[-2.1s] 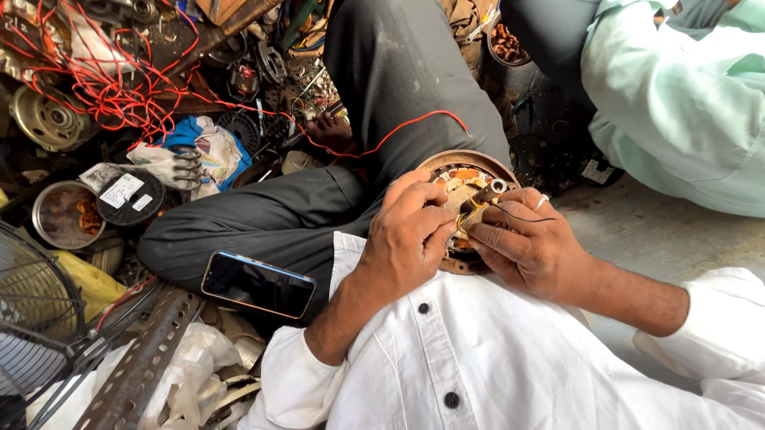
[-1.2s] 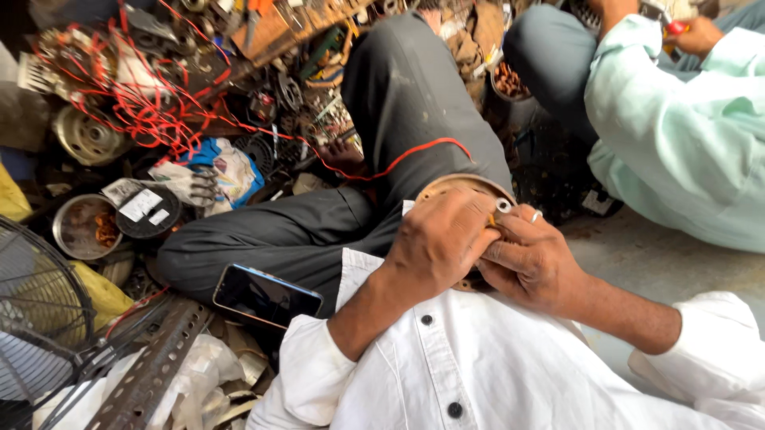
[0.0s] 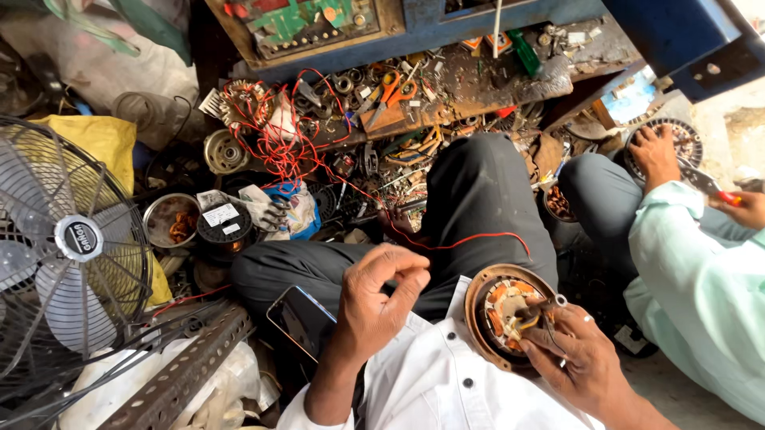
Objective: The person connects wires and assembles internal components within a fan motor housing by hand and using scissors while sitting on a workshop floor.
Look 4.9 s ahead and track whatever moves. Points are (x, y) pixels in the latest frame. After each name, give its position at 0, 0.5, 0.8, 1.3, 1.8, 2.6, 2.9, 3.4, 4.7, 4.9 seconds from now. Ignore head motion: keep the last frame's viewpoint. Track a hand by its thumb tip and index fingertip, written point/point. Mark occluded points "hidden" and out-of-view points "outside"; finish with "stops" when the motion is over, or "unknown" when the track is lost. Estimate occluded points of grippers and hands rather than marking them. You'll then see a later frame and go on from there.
round fan motor housing with copper stator and shaft: (512, 315) (510, 310) (513, 311) (508, 307) (513, 317) (498, 310) (503, 306) (457, 154) (513, 136) (515, 138)
left hand: (425, 276)/(424, 266) (493, 323)/(496, 312) (511, 347)/(510, 340) (518, 336)/(511, 331) (451, 321)/(444, 302) (463, 304)/(454, 291) (469, 281)/(469, 284) (413, 169)/(417, 171) (503, 162)/(509, 151) (503, 164)/(510, 150)
right hand: (529, 350)/(526, 331) (525, 354)/(520, 336) (525, 352)/(521, 336) (531, 345)/(533, 326) (528, 351)/(530, 335) (521, 344)/(524, 326) (513, 344)/(511, 326) (486, 203)/(490, 181) (521, 168)/(529, 151) (529, 169)/(534, 157)

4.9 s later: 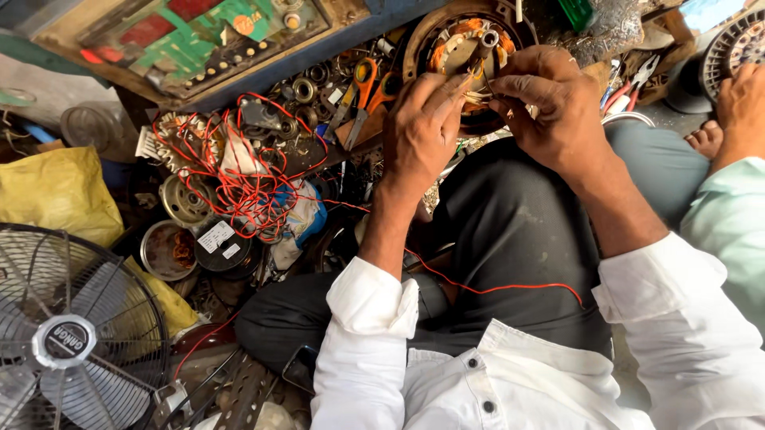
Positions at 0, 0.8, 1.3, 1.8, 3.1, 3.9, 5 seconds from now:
round fan motor housing with copper stator and shaft: (469, 60) (471, 65) (479, 59) (482, 64) (470, 56) (467, 64) (460, 76)
left hand: (459, 101)/(466, 79) (460, 108)/(467, 83) (464, 104)/(464, 94) (464, 97)/(470, 81) (466, 96)/(466, 85) (489, 76)/(465, 49) (371, 300)/(366, 300)

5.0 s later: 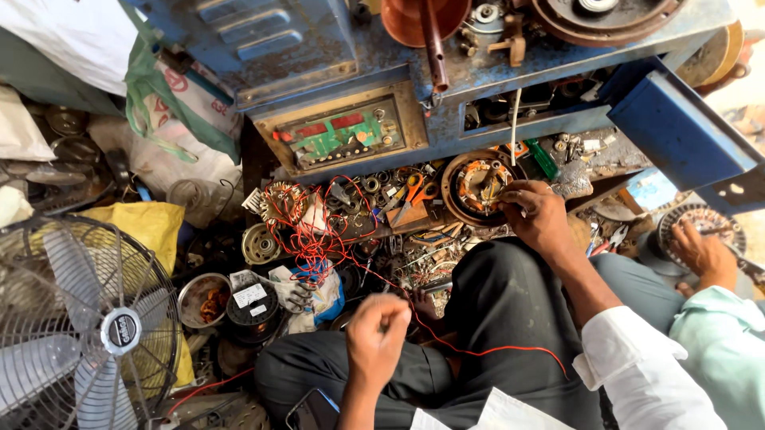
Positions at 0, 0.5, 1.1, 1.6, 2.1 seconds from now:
left hand: (404, 309)/(402, 306) (404, 337)/(400, 329) (420, 341)/(416, 334) (439, 340)/(435, 333) (460, 408)/(453, 405)
right hand: (503, 207)/(501, 197) (538, 177)/(541, 169) (483, 29)/(496, 32) (389, 149)/(387, 140) (367, 391)/(354, 375)

